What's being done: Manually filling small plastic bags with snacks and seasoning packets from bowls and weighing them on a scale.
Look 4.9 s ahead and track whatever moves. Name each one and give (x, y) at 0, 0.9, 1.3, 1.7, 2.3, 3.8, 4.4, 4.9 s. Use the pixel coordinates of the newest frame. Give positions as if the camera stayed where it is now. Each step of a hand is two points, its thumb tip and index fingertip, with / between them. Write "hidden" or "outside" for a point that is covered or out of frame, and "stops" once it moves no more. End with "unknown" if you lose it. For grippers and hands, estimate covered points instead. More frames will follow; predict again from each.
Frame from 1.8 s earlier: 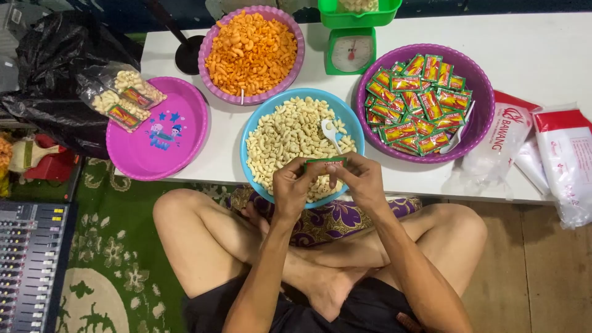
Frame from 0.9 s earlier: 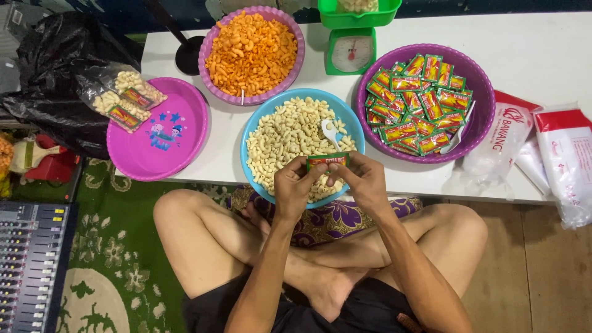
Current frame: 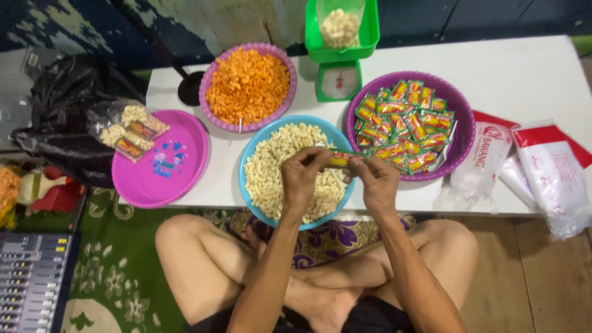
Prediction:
green and red seasoning packet: (344, 159) (371, 139) (370, 139) (369, 147) (304, 229) (287, 297) (301, 283) (319, 255)
small clear bag of white snacks: (339, 26) (351, 18) (345, 2) (296, 133) (248, 303) outside outside outside
left hand: (331, 151)/(329, 154) (330, 1)/(325, 2) outside (282, 105)/(290, 91) (289, 220)/(300, 206) (285, 266)/(297, 243) (278, 268)/(296, 248) (239, 237)/(245, 213)
right hand: (351, 159)/(349, 163) (383, 145)/(379, 153) (380, 144)/(378, 154) (376, 151)/(375, 158) (309, 234)/(318, 228) (291, 310)/(290, 288) (300, 291)/(300, 280) (320, 262)/(323, 256)

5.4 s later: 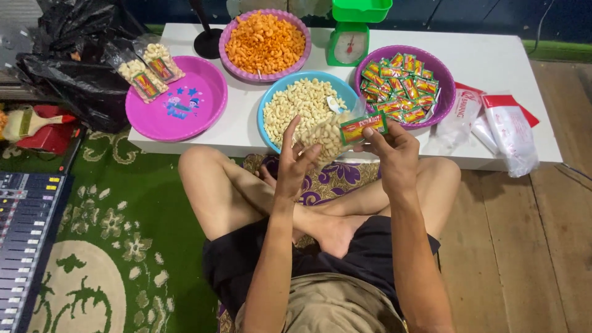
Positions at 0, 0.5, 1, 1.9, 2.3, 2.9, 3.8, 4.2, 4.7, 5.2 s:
green and red seasoning packet: (363, 129) (354, 140) (350, 141) (339, 139) (333, 143) (339, 135) (335, 135) (331, 141) (329, 141) (320, 145)
small clear bag of white snacks: (327, 138) (317, 144) (314, 141) (310, 141) (311, 145) (315, 141) stops
left hand: (319, 144)/(297, 116) (310, 144)/(291, 117) (304, 144)/(285, 121) (304, 142)/(287, 122) (302, 142)/(294, 126) (299, 143)/(288, 126) (307, 144)/(287, 123) (304, 143)/(284, 122) (315, 146)/(288, 123) (321, 150)/(289, 123)
right hand: (368, 131)/(369, 121) (370, 135)/(362, 134) (367, 142)/(370, 139) (340, 147)/(353, 133) (332, 151)/(338, 134) (347, 144)/(358, 121) (344, 142)/(355, 124) (347, 138)/(347, 139) (346, 140)/(349, 137) (338, 147)/(340, 144)

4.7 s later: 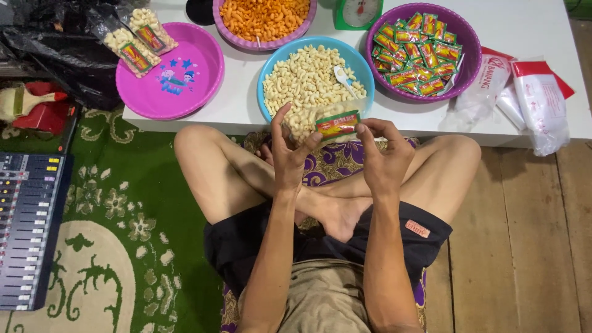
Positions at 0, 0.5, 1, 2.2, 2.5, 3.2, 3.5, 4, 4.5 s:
green and red seasoning packet: (338, 126) (326, 129) (321, 131) (321, 135) (320, 136) (321, 133) (321, 136) (321, 136) (315, 135)
left hand: (321, 132)/(290, 103) (328, 136)/(291, 103) (330, 132)/(294, 100) (332, 136)/(298, 104) (332, 137)/(299, 104) (327, 136)/(298, 106) (328, 137)/(299, 106) (331, 138)/(302, 106) (319, 134)/(293, 109)
right hand: (357, 125)/(360, 121) (347, 132)/(349, 129) (345, 135)/(348, 132) (341, 134)/(344, 138) (339, 135)/(344, 138) (345, 128)/(349, 134) (340, 134)/(346, 141) (337, 137)/(344, 139) (343, 131)/(343, 133)

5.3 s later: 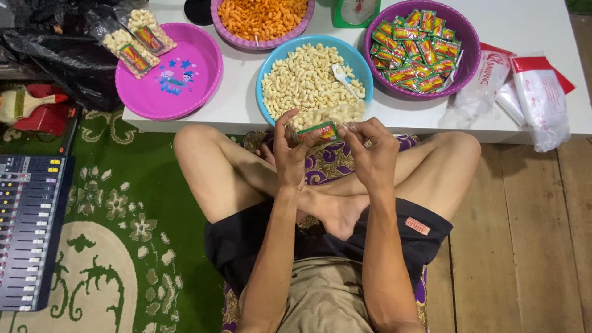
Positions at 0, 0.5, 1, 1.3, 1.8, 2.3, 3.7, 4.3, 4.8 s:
green and red seasoning packet: (317, 133) (315, 134) (321, 145) (319, 147) (329, 137) (337, 141) hidden hidden hidden
small clear bag of white snacks: (325, 120) (330, 118) (330, 125) (326, 126) (332, 117) (335, 122) (319, 93) (324, 96) (313, 102)
left hand: (320, 130)/(297, 111) (309, 130)/(295, 121) (314, 137)/(308, 121) (305, 142)/(300, 125) (288, 132)/(295, 129) (325, 124)/(326, 112) (306, 84)/(309, 68) (309, 80)/(315, 74) (303, 86)/(308, 78)
right hand: (339, 131)/(345, 136) (366, 115)/(389, 94) (343, 126)/(360, 97) (334, 140)/(338, 125) (346, 120)/(348, 114) (350, 116)/(351, 112) (341, 86)/(334, 81) (345, 84)/(337, 82) (315, 117)/(320, 106)

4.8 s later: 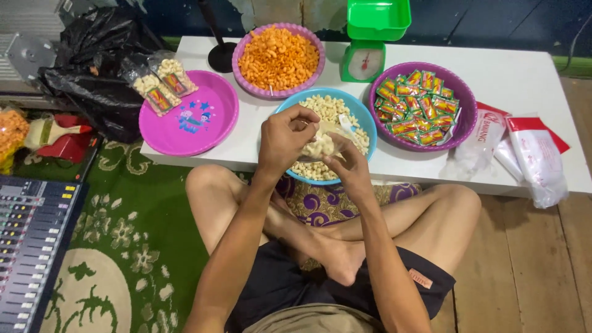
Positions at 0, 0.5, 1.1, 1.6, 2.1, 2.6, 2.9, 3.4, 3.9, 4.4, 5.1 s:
small clear bag of white snacks: (320, 143) (318, 146) (327, 146) (317, 146) (297, 148) (297, 146) (303, 150) (319, 154) (325, 152) (322, 146) (319, 146)
left hand: (311, 129)/(316, 122) (307, 131)/(309, 124) (322, 160)/(308, 129) (323, 166)/(311, 139) (305, 164)/(291, 138) (305, 164)/(288, 139) (317, 166)/(299, 142) (329, 170)/(315, 147) (334, 177)/(319, 145) (326, 171)/(313, 143) (323, 171)/(310, 140)
right hand: (322, 156)/(327, 147) (322, 157)/(328, 140) (345, 138)/(344, 135) (326, 150)/(330, 137) (308, 143)/(310, 133) (307, 149)/(308, 135) (316, 149)/(314, 141) (333, 150)/(332, 144) (343, 144)/(342, 142) (345, 135)/(339, 135) (346, 142)/(339, 136)

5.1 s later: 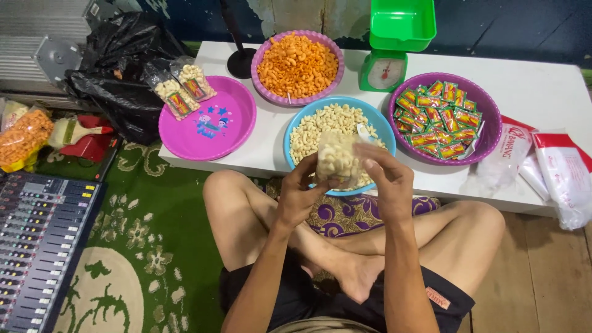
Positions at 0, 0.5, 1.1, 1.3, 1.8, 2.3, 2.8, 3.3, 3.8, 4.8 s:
small clear bag of white snacks: (338, 160) (341, 161) (337, 159) (334, 153) (279, 144) (215, 118) (206, 93) (210, 94) (208, 92) (207, 91)
left hand: (341, 185)/(329, 154) (339, 184)/(326, 152) (338, 186)/(325, 155) (331, 183)/(320, 153) (283, 163)/(267, 135) (221, 138)/(207, 120) (214, 105)/(202, 95) (216, 110)/(200, 104) (220, 112)/(204, 109) (219, 121)/(204, 114)
right hand: (366, 159)/(359, 152) (360, 163)/(361, 158) (358, 162)/(360, 157) (352, 156)/(357, 135) (298, 141)/(299, 131) (228, 120)/(228, 110) (214, 92)/(215, 84) (218, 97)/(219, 89) (216, 101)/(219, 85) (223, 99)/(223, 84)

